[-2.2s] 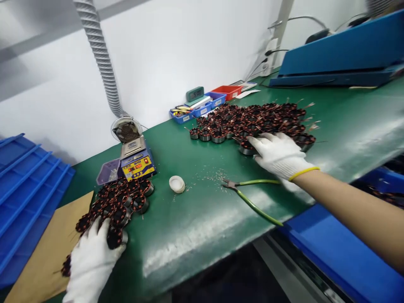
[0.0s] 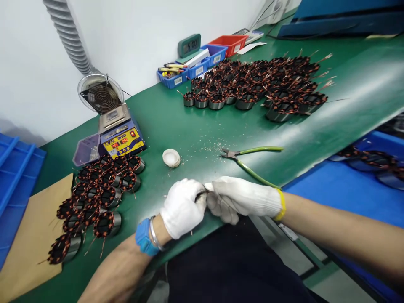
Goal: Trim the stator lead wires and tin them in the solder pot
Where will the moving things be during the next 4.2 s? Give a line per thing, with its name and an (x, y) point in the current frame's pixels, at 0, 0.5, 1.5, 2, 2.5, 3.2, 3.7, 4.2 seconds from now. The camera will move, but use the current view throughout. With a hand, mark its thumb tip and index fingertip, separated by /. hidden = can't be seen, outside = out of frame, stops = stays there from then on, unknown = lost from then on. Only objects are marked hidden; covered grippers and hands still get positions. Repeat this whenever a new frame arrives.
copper-wound stator: (199, 199) (202, 201) (206, 216) (198, 204) (198, 255) (202, 220) (189, 193) (193, 203)
left hand: (200, 194)/(203, 199) (203, 196)/(206, 200) (215, 228)/(210, 223) (204, 198)/(197, 187) (225, 264)/(214, 249) (212, 238)/(202, 227) (192, 185)/(181, 184) (194, 204)/(197, 195)
right hand: (197, 187)/(217, 203) (215, 194)/(215, 199) unknown

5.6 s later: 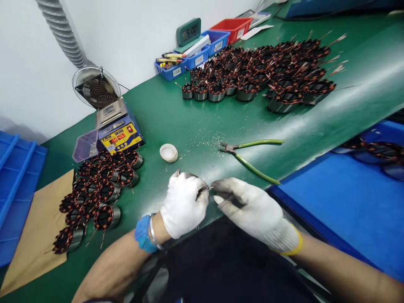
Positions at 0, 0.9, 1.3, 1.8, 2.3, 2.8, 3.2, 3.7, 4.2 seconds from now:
copper-wound stator: (198, 194) (198, 197) (198, 197) (199, 197) (199, 197) (199, 197) (199, 197) (193, 186) (190, 193)
left hand: (201, 190)/(206, 192) (203, 190)/(207, 195) (204, 191)/(205, 197) (204, 191)/(205, 195) (204, 191)/(205, 195) (205, 192)/(205, 196) (204, 192)/(205, 197) (194, 182)/(197, 178) (192, 194)/(195, 173)
right hand: (218, 196)/(212, 190) (221, 193)/(208, 190) (213, 190)/(212, 192) stops

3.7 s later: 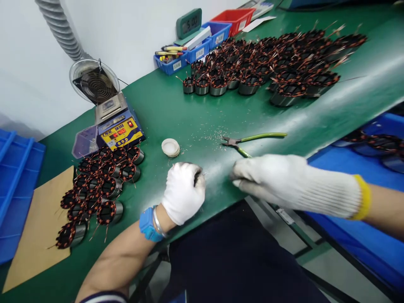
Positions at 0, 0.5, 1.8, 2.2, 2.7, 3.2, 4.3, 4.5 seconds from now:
copper-wound stator: (196, 180) (193, 187) (199, 186) (200, 189) (200, 189) (200, 188) (196, 185) (190, 180)
left hand: (196, 176)/(199, 172) (194, 188)/(197, 167) (203, 182)/(208, 184) (205, 184)/(209, 187) (205, 183)/(208, 186) (204, 182)/(207, 186) (202, 180)/(206, 182) (191, 180)/(198, 164)
right hand: (236, 176)/(238, 180) (210, 193)/(211, 198) (223, 189)/(215, 184) (215, 184)/(214, 189) (214, 184)/(213, 188) (212, 183)/(212, 187) (231, 175)/(241, 184) (212, 200)/(209, 186)

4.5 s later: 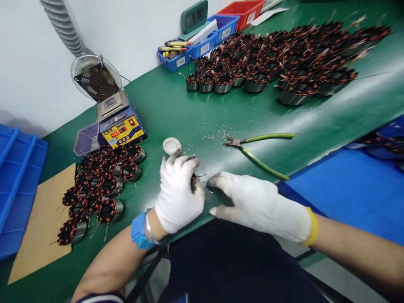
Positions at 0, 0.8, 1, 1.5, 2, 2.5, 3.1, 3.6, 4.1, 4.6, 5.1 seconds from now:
green-handled cutting pliers: (249, 147) (249, 147) (249, 147) (249, 147) (249, 147) (249, 147) (249, 147) (249, 147) (249, 147) (252, 145) (257, 150)
copper-wound stator: (192, 181) (200, 184) (202, 186) (202, 186) (202, 187) (202, 188) (202, 187) (201, 187) (203, 187) (199, 187) (198, 184)
left hand: (193, 181)/(201, 165) (206, 182)/(212, 184) (207, 183)/(213, 185) (208, 181)/(211, 184) (208, 182)/(211, 186) (207, 182)/(211, 185) (207, 182)/(210, 185) (207, 181)/(210, 185) (208, 183)/(211, 185) (204, 181)/(206, 186) (199, 178)/(202, 183)
right hand: (214, 201)/(212, 187) (217, 184)/(216, 185) (218, 186)/(217, 188) (224, 185)/(215, 178) (217, 182)/(214, 185) (219, 184)/(212, 182) (214, 178)/(216, 186) (225, 186)/(212, 185) (226, 183)/(212, 183) (239, 161)/(237, 148) (266, 156)/(274, 150)

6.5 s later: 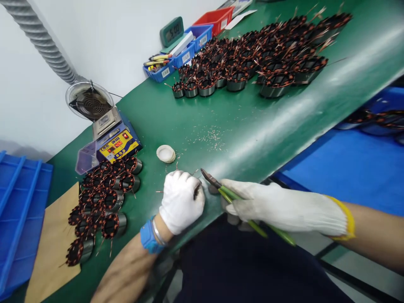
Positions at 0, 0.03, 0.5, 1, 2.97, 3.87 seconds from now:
green-handled cutting pliers: (229, 195) (227, 195) (227, 193) (227, 189) (233, 156) (212, 200)
copper-wound stator: (194, 192) (194, 192) (194, 194) (194, 196) (175, 198) (176, 192)
left hand: (196, 184)/(198, 192) (196, 185)/(198, 192) (197, 186)/(198, 193) (198, 190)/(200, 196) (177, 203)/(176, 190) (178, 185)/(181, 191)
right hand: (222, 213)/(212, 200) (222, 213)/(212, 200) (218, 210)/(210, 195) (217, 205)/(211, 193) (218, 171)/(212, 168) (208, 215)/(201, 205)

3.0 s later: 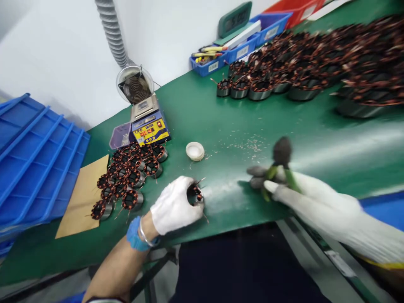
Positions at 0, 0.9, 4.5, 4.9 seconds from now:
green-handled cutting pliers: (280, 173) (242, 213) (286, 158) (286, 158)
copper-wound stator: (195, 195) (198, 190) (213, 197) (207, 189)
left hand: (197, 201)/(198, 188) (201, 184)/(204, 191) (216, 203)/(207, 190) (205, 184)/(205, 185)
right hand: (254, 183)/(245, 178) (232, 223)/(221, 211) (229, 193)/(220, 164) (227, 181)/(216, 169)

